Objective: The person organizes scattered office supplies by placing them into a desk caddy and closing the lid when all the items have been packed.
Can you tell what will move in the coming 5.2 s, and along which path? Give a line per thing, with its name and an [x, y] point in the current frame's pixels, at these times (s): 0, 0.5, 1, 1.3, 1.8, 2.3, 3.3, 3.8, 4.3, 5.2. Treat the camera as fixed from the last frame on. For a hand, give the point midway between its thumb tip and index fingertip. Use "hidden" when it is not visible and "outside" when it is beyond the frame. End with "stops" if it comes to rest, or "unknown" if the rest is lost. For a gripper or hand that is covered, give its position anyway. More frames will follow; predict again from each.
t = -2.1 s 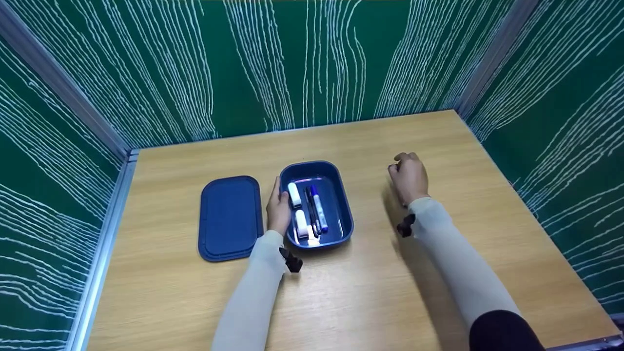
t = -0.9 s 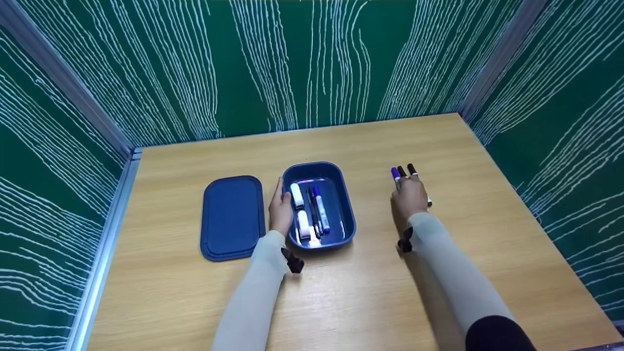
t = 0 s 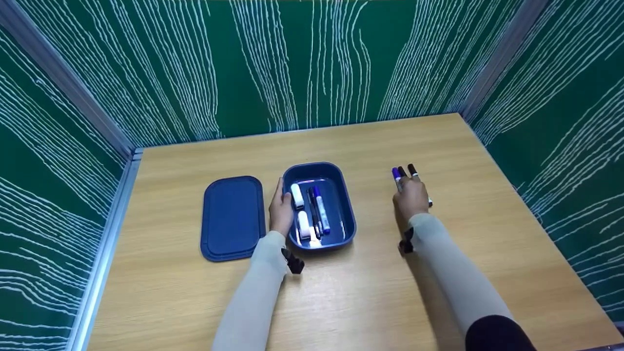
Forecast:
white marker with purple cap: [400, 183] [399, 184] [395, 184] [391, 183] [380, 180] [364, 183] [340, 189] [329, 197] [326, 200] [324, 202]
right hand: [413, 187] [411, 186] [406, 184] [400, 181] [389, 177] [374, 181] [351, 189] [340, 196] [338, 201] [337, 205]

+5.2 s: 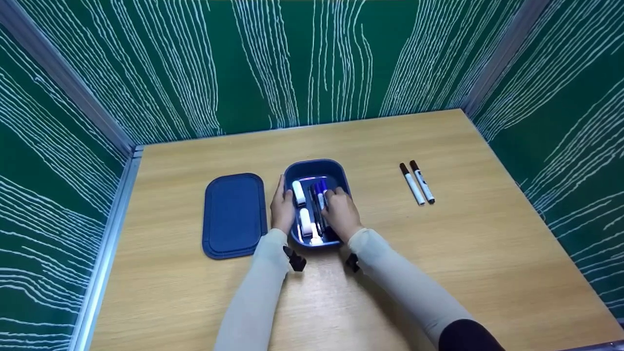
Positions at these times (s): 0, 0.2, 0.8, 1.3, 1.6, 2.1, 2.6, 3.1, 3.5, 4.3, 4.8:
right hand: [339, 202] [338, 204] [338, 206] [338, 205] [337, 201] [345, 184] [379, 170] [418, 172] [424, 182] [423, 184] [421, 187]

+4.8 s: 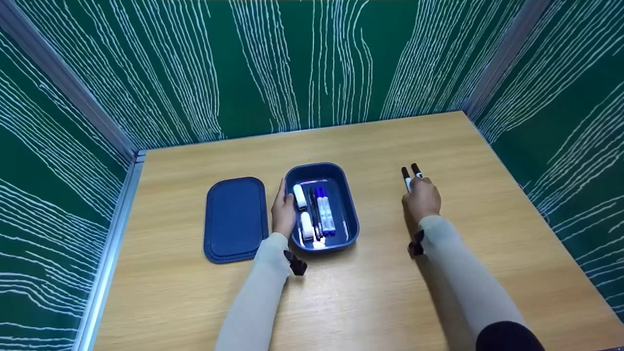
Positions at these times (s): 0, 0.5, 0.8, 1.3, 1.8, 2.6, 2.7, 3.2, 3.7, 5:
white marker with black cap: [409, 185] [408, 186] [408, 187] [406, 187] [400, 185] [384, 186] [382, 185] [373, 185] [365, 185] [340, 195]
right hand: [422, 189] [422, 190] [422, 191] [418, 189] [410, 185] [394, 186] [392, 186] [383, 187] [375, 187] [352, 195]

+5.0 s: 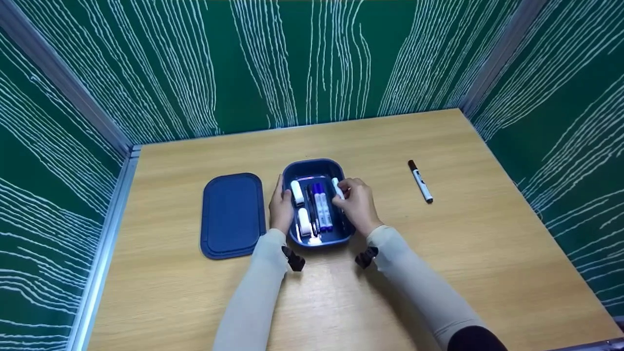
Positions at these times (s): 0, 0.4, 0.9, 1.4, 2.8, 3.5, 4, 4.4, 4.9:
white marker with black cap: [339, 191] [335, 195] [332, 197] [331, 200] [330, 200] [329, 202] [333, 206] stops
right hand: [350, 191] [345, 194] [343, 199] [343, 205] [342, 207] [338, 203] [337, 198] [350, 185] [400, 166]

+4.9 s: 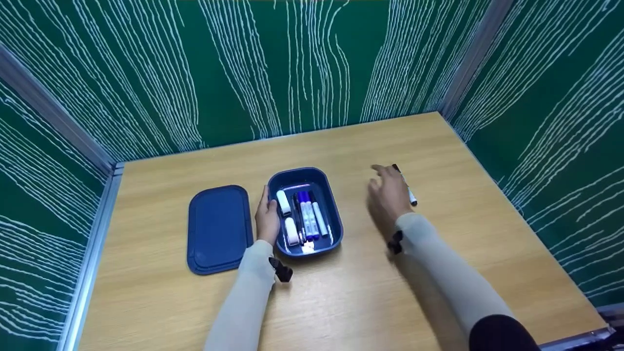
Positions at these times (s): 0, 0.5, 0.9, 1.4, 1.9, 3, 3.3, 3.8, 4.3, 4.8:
white labeled marker with black cap: [409, 190] [402, 181] [403, 183] [402, 183] [402, 185] [399, 185] [396, 184] [392, 183] [384, 182] [376, 183]
right hand: [382, 171] [411, 178] [415, 182] [416, 183] [414, 184] [409, 184] [406, 182] [401, 183] [394, 182] [387, 185]

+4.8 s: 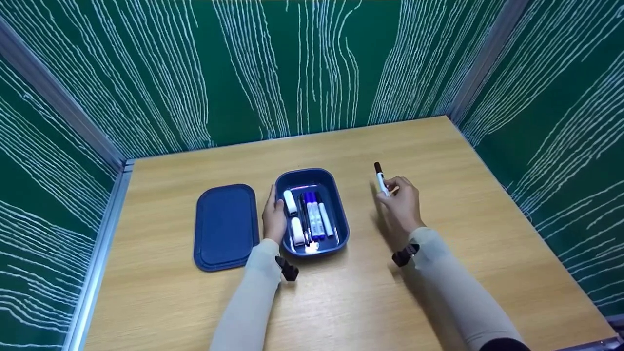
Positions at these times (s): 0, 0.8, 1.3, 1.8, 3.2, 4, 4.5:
white labeled marker with black cap: [383, 185] [368, 189] [357, 192] [347, 193] [330, 202] stops
right hand: [394, 187] [379, 192] [369, 194] [360, 196] [344, 206] [343, 204] [341, 211]

